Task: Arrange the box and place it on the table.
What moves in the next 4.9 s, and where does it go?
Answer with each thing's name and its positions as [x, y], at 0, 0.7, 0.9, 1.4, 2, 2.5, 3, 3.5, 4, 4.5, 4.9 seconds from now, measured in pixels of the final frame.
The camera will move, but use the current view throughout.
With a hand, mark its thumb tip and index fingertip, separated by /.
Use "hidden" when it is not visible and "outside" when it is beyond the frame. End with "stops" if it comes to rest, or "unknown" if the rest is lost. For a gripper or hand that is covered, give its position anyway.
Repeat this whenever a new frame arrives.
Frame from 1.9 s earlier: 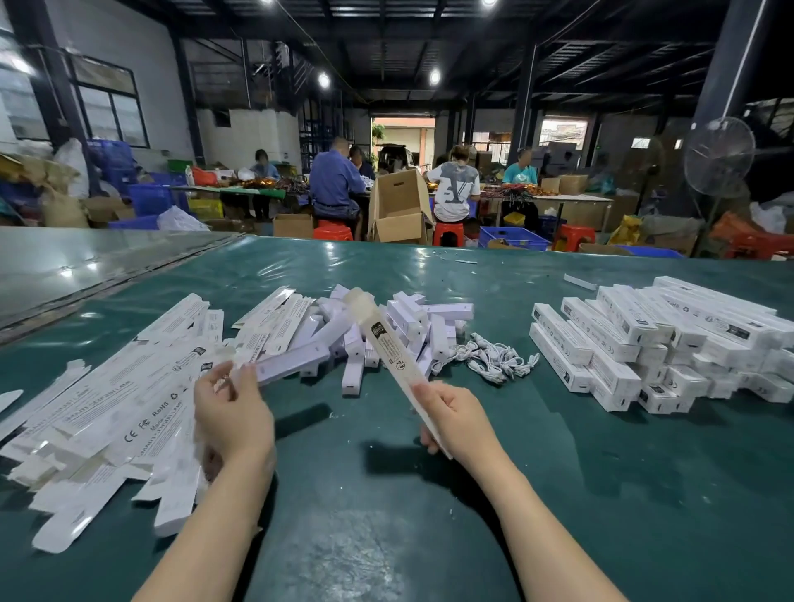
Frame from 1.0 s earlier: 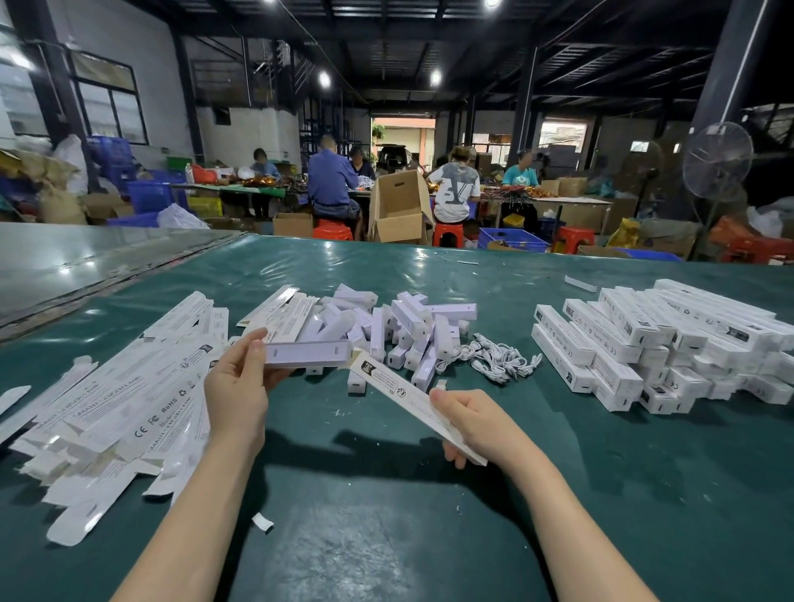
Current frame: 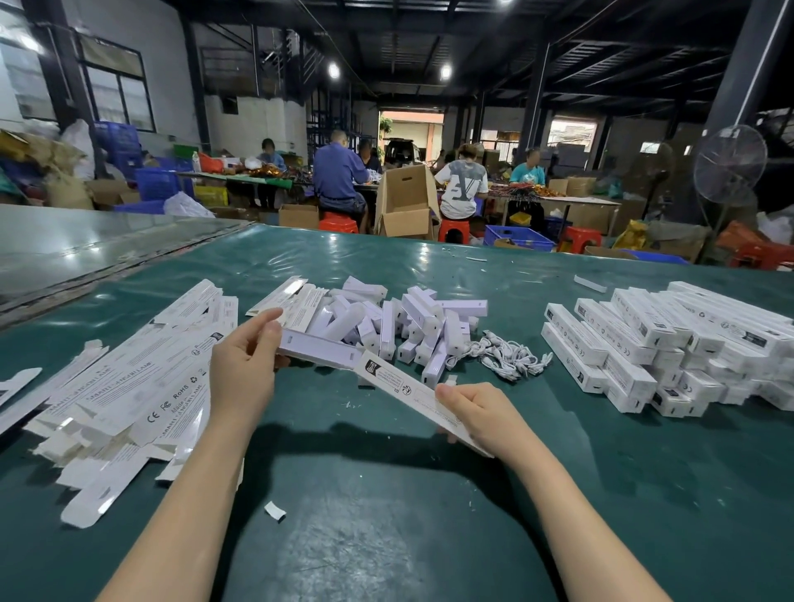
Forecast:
white printed lamp box: [422, 401] [421, 387] [409, 368] [362, 421] [335, 416] [341, 420] [347, 426] stops
bundled white charging cable: [450, 381] [450, 381] [448, 387] [442, 398] [443, 414] [442, 412] hidden hidden hidden hidden hidden
left hand: [270, 320]/[281, 303] [358, 339]/[360, 348] [392, 358]/[352, 326] [352, 395]/[382, 382] [342, 410]/[365, 388] [366, 426]/[376, 401] [368, 441]/[382, 414] [370, 439]/[383, 412] [371, 436]/[384, 409] stops
right hand: [429, 384]/[447, 422] [426, 384]/[436, 421] [415, 371]/[407, 393] [448, 404]/[435, 395] [430, 423]/[426, 418] [432, 422]/[443, 413] [420, 417]/[424, 418] [429, 435]/[416, 418] [431, 433]/[431, 433] [426, 430]/[418, 426] [426, 423]/[430, 417]

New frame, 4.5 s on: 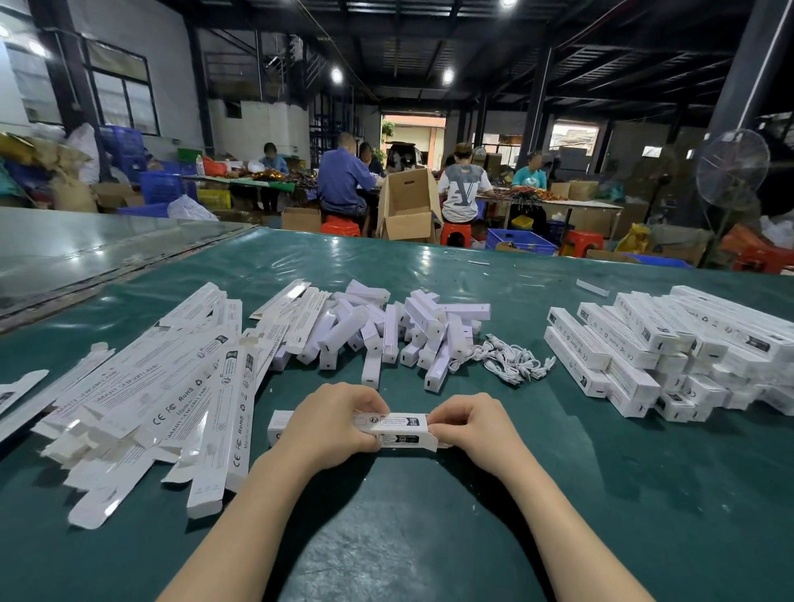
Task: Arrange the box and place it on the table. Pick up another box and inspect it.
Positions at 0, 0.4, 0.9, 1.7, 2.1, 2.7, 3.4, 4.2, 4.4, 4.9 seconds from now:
white printed lamp box: [354, 431] [355, 429] [354, 429] [360, 421] [367, 407] [371, 401] [366, 404] [378, 406] [364, 393] [390, 407]
left hand: [379, 440]/[391, 414] [380, 438]/[390, 410] [378, 441]/[388, 413] [390, 430]/[400, 401] [398, 416]/[402, 386] [398, 408]/[405, 379] [394, 402]/[399, 373] [410, 419]/[417, 390] [390, 408]/[395, 374] [422, 399]/[413, 355]
right hand: [430, 433]/[422, 429] [430, 426]/[435, 420] [441, 434]/[422, 402] [438, 417]/[433, 413] [446, 393]/[435, 380] [449, 385]/[438, 370] [436, 374]/[434, 353] [454, 376]/[446, 370] [418, 376]/[426, 349] [430, 371]/[443, 356]

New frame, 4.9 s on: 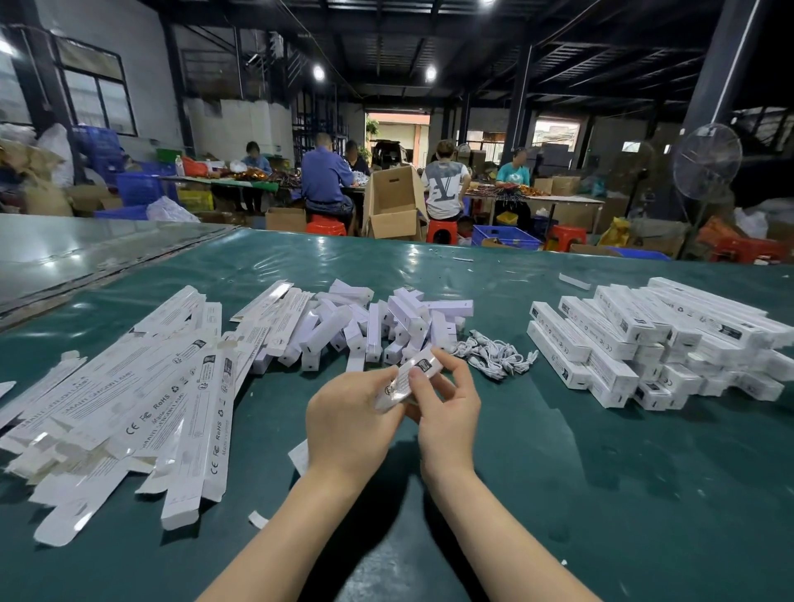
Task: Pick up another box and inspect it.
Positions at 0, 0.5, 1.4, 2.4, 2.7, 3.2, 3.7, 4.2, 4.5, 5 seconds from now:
white printed lamp box: [370, 407] [438, 410] [359, 366] [592, 296] stops
white printed lamp box: [197, 437] [197, 437] [197, 437] [197, 437] [197, 437] [275, 418] [452, 398] [463, 378] [465, 382] [491, 381]
left hand: [403, 397]/[392, 354] [436, 415]/[433, 437] [378, 378]/[378, 380] [445, 412]/[444, 443] [367, 389]/[367, 379] [318, 390]/[313, 339] [418, 428]/[412, 400] [380, 384]/[374, 369] [377, 382]/[381, 382] [414, 388]/[413, 387]
right hand: [411, 369]/[424, 354] [462, 358]/[468, 341] [383, 403]/[376, 363] [548, 359]/[570, 325] [463, 408]/[452, 404] [450, 401]/[443, 404] [461, 370]/[449, 379] [498, 352]/[481, 361] [487, 361]/[475, 361] [511, 353]/[502, 365]

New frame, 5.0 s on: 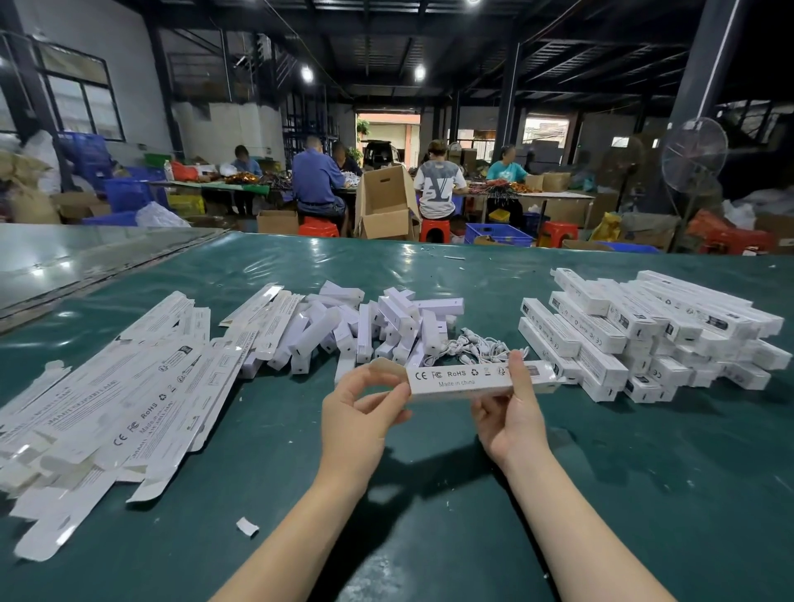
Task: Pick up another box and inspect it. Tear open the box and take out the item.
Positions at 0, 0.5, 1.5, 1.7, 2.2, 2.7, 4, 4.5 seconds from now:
white printed lamp box: [479, 379] [491, 413] [485, 379] [477, 371] [464, 372] [467, 365] [487, 393] [481, 407]
pale lilac bar lamp: [345, 367] [345, 367] [345, 367] [345, 367] [345, 367] [345, 367] [345, 367] [347, 391]
left hand: [404, 387]/[402, 387] [464, 457]/[462, 436] [389, 388]/[387, 386] [383, 383]/[382, 383] [372, 373]/[371, 376] [386, 378]/[387, 339] [378, 401]/[358, 376] [350, 388]/[324, 377]
right hand: [502, 350]/[493, 362] [531, 349]/[500, 373] [528, 345]/[485, 352] [526, 364]/[482, 350] [484, 361]/[462, 354] [497, 380]/[463, 358] [482, 355]/[464, 363] [466, 365]/[434, 379]

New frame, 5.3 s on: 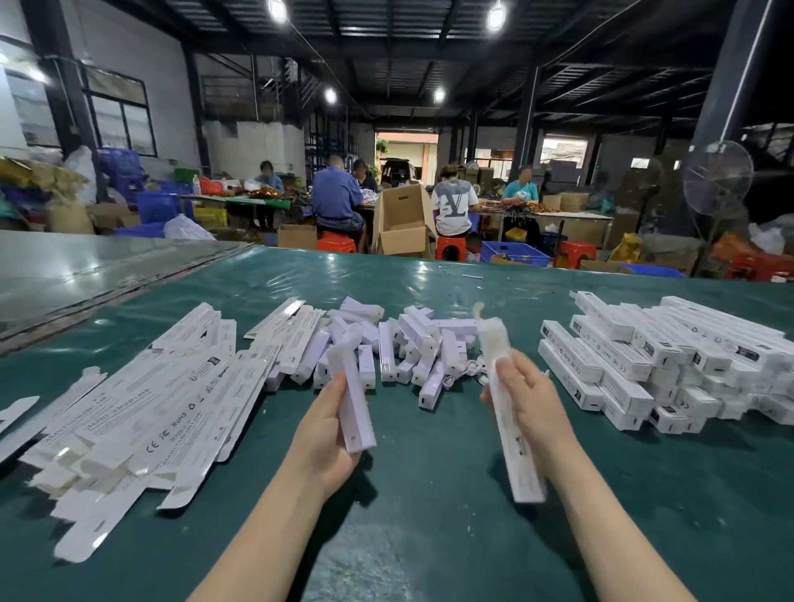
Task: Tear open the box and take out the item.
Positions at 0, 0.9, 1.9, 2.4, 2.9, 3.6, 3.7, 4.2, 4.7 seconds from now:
white printed lamp box: [511, 410] [482, 445] [476, 425] [425, 404] [388, 450] [375, 432] [370, 433] [365, 442] [365, 441]
bundled white charging cable: hidden hidden hidden hidden [489, 388] [484, 391] [477, 399] [480, 416] [497, 420]
left hand: [347, 368]/[366, 374] [362, 388]/[355, 383] [410, 402]/[409, 386] [408, 431]/[413, 387] [411, 444]/[412, 404] [412, 423]/[409, 394] [406, 422]/[403, 395] [399, 431]/[398, 407] [399, 431]/[398, 405]
right hand: [495, 354]/[484, 360] [433, 443]/[426, 416] [430, 411]/[435, 390] [436, 382]/[435, 401] [485, 395]/[491, 387] [477, 391]/[487, 382] [474, 390]/[492, 392] [472, 413]/[477, 402] [506, 417]/[492, 398]

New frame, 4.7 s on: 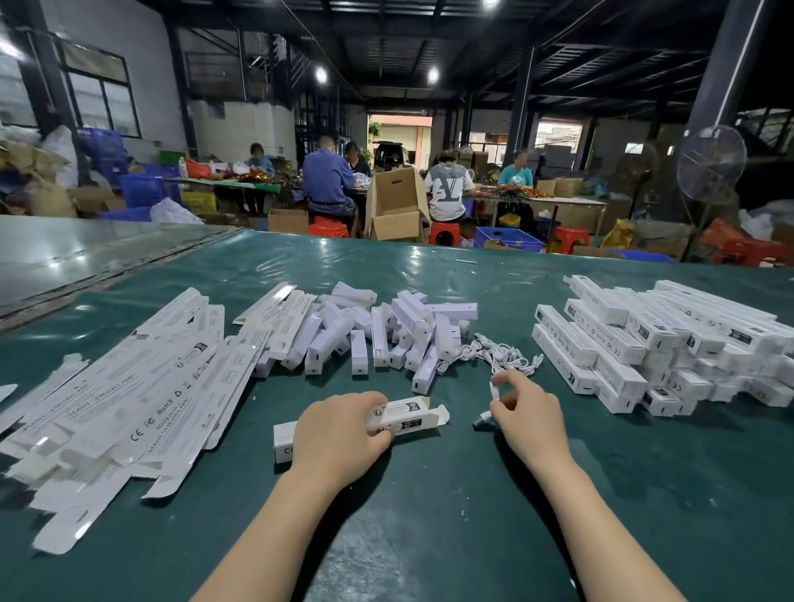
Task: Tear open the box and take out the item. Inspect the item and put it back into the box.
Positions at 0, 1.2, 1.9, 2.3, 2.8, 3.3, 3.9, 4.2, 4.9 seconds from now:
bundled white charging cable: [490, 405] [452, 410] [450, 402] [434, 408] [437, 402] hidden hidden hidden hidden
left hand: [391, 416]/[390, 390] [397, 420]/[398, 397] [406, 425]/[406, 405] [395, 418]/[395, 393] [401, 422]/[401, 402] [385, 414]/[385, 388] [393, 414]/[395, 385] [393, 415]/[394, 388] [399, 444]/[399, 402]
right hand: [499, 402]/[485, 383] [441, 417]/[437, 407] [445, 409]/[445, 394] [434, 414]/[435, 407] [432, 410]/[435, 402] [436, 421]/[441, 412] [431, 418]/[419, 403] [428, 409]/[432, 402] [431, 396]/[442, 394]

